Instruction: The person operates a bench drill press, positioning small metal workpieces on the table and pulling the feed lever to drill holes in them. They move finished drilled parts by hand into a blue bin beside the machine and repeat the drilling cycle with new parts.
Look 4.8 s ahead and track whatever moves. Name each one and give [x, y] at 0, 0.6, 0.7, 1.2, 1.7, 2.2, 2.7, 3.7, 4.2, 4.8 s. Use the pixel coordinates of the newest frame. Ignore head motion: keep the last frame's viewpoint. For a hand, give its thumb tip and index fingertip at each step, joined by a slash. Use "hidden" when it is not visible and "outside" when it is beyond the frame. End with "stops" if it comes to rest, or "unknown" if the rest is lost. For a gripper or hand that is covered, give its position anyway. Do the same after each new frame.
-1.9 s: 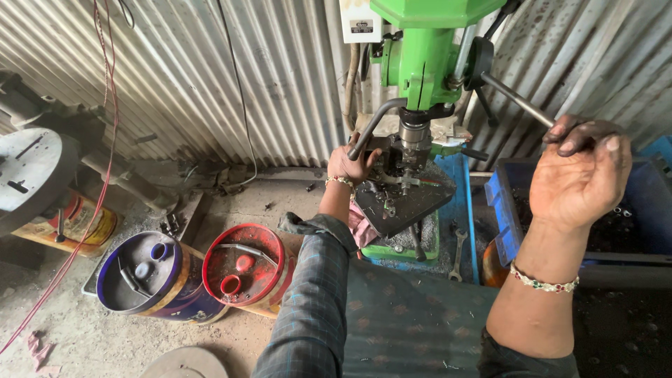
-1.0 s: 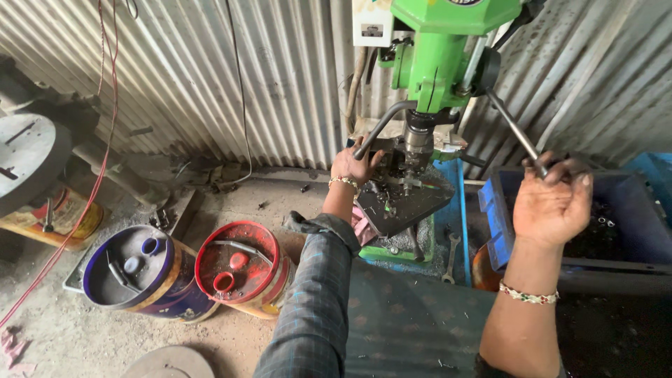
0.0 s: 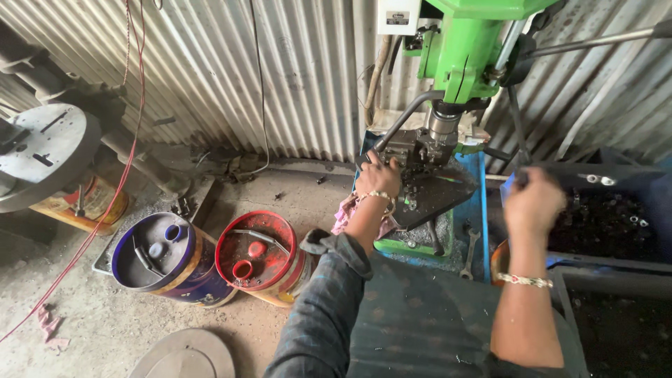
drill press feed lever: [593, 42] [593, 42] [593, 42] [593, 42] [593, 42] [585, 89] [574, 97] [559, 106] [554, 109] [555, 115]
left hand: [392, 158]/[364, 150] [394, 156]/[364, 146] [394, 156]/[365, 146] [397, 152]/[364, 140] [411, 146]/[391, 129] [413, 144]/[393, 125] [410, 145]/[387, 121] [406, 148]/[384, 124] [408, 147]/[385, 124] [396, 148]/[372, 133]
right hand: [508, 181]/[515, 173] [430, 186]/[435, 175] [434, 176]/[435, 172] [465, 163]/[461, 160] outside [665, 120]/[640, 123] [643, 135]/[631, 133] [625, 148]/[615, 145] [619, 153]/[609, 153] [599, 169]/[597, 157]

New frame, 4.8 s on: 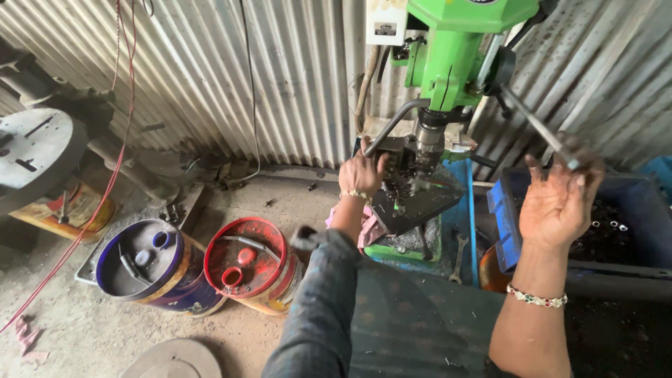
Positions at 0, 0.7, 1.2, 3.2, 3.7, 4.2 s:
drill press feed lever: [537, 124] [569, 57] [569, 57] [569, 66] [544, 105] [539, 110]
left hand: [386, 154]/[362, 140] [397, 163]/[365, 156] [398, 164]/[364, 160] [390, 150]/[376, 145] [384, 151]/[377, 137] [383, 151]/[375, 137]
right hand: [577, 174]/[575, 163] [475, 205]/[481, 198] [421, 186]/[425, 174] outside/[661, 59] [601, 131]/[614, 114] [597, 145]/[611, 133]

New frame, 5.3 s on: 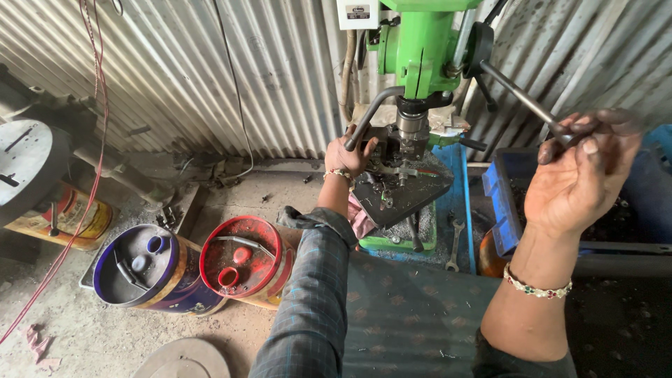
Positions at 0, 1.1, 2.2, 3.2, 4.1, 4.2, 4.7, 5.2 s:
drill press feed lever: [522, 97] [551, 29] [551, 29] [551, 29] [531, 80] [531, 82] [524, 88] [520, 91]
left hand: [376, 139]/[364, 126] [377, 157]/[344, 147] [378, 148]/[346, 142] [384, 134]/[368, 123] [378, 136]/[364, 128] stops
right hand: [584, 139]/[599, 130] [494, 179]/[504, 171] [410, 170]/[417, 157] [658, 76]/[650, 48] [604, 110]/[587, 110] [603, 112]/[586, 112] [595, 119]/[576, 122] [589, 126]/[571, 129]

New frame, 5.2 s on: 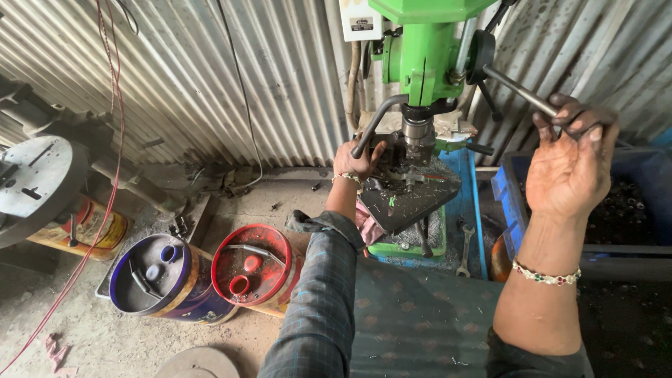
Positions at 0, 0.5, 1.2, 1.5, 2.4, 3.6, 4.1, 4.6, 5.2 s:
drill press feed lever: [525, 94] [525, 96] [561, 32] [561, 32] [561, 32] hidden [548, 80] [537, 88] [530, 93]
small metal workpiece: [414, 175] [414, 175] [414, 175] [426, 163] hidden hidden hidden hidden hidden
left hand: [385, 143]/[368, 139] [385, 142]/[369, 139] [380, 144]/[359, 130] [378, 170]/[356, 161] [395, 160]/[364, 153] [389, 138]/[377, 134] [389, 136]/[372, 122] [384, 139]/[370, 125] [382, 141]/[366, 128]
right hand: [596, 128]/[578, 131] [595, 135]/[576, 138] [500, 166]/[502, 154] [420, 163]/[426, 153] [424, 187]/[424, 171] unknown

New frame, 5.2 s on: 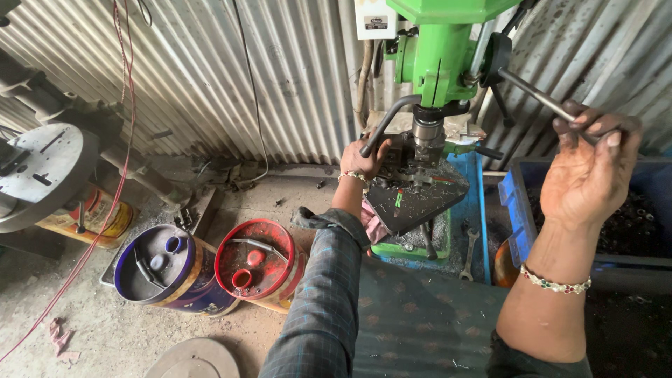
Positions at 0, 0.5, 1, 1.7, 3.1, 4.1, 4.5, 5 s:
drill press feed lever: [543, 99] [540, 102] [531, 116] [569, 40] stops
small metal workpiece: hidden hidden hidden hidden hidden [442, 178] [428, 177] [435, 172]
left hand: [390, 141]/[375, 127] [391, 140]/[375, 126] [393, 140]/[378, 127] [395, 171]/[366, 154] [399, 156]/[368, 152] [402, 158]/[373, 156] [403, 158]/[374, 157] [391, 149]/[357, 131]
right hand: [611, 134]/[594, 141] [610, 139]/[591, 143] [598, 159]/[583, 158] [447, 179]/[451, 176] [396, 198]/[401, 188] [450, 178]/[455, 165] [434, 185]/[435, 169] [446, 170]/[463, 162]

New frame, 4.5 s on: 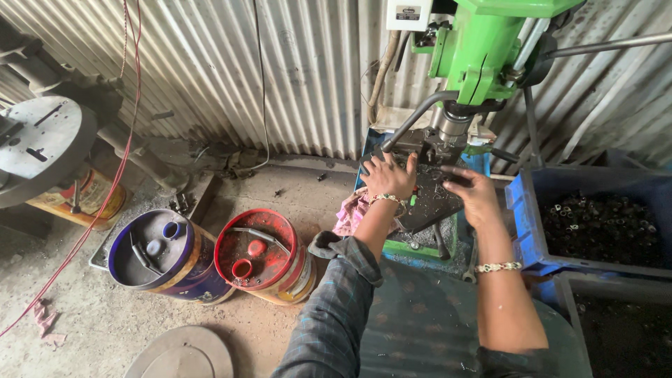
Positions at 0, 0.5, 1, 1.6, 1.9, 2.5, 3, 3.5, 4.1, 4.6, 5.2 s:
drill press feed lever: [609, 46] [609, 46] [609, 46] [589, 92] [587, 95] [577, 101] [572, 104] [566, 107] [557, 121] [608, 43] [608, 43]
small metal workpiece: [442, 176] [450, 172] [436, 177] [436, 177] [436, 177] [436, 177] [436, 177] [436, 177] [436, 177] [446, 160] hidden
left hand: [414, 155]/[383, 153] [403, 146]/[369, 125] [415, 145]/[396, 126] [412, 146]/[392, 124] [413, 143]/[394, 123] [409, 144]/[392, 131] [409, 144]/[392, 131] [410, 144]/[392, 135] [409, 140]/[391, 116] [399, 158]/[366, 147] [406, 156]/[370, 140]
right hand: [443, 185]/[445, 169] [456, 170]/[474, 164] outside outside/[629, 130] outside/[621, 134] [655, 148]/[612, 134] [649, 155]/[606, 141] [640, 162]/[602, 147] [617, 176]/[593, 155] [440, 163]/[449, 150] [454, 185]/[461, 171]

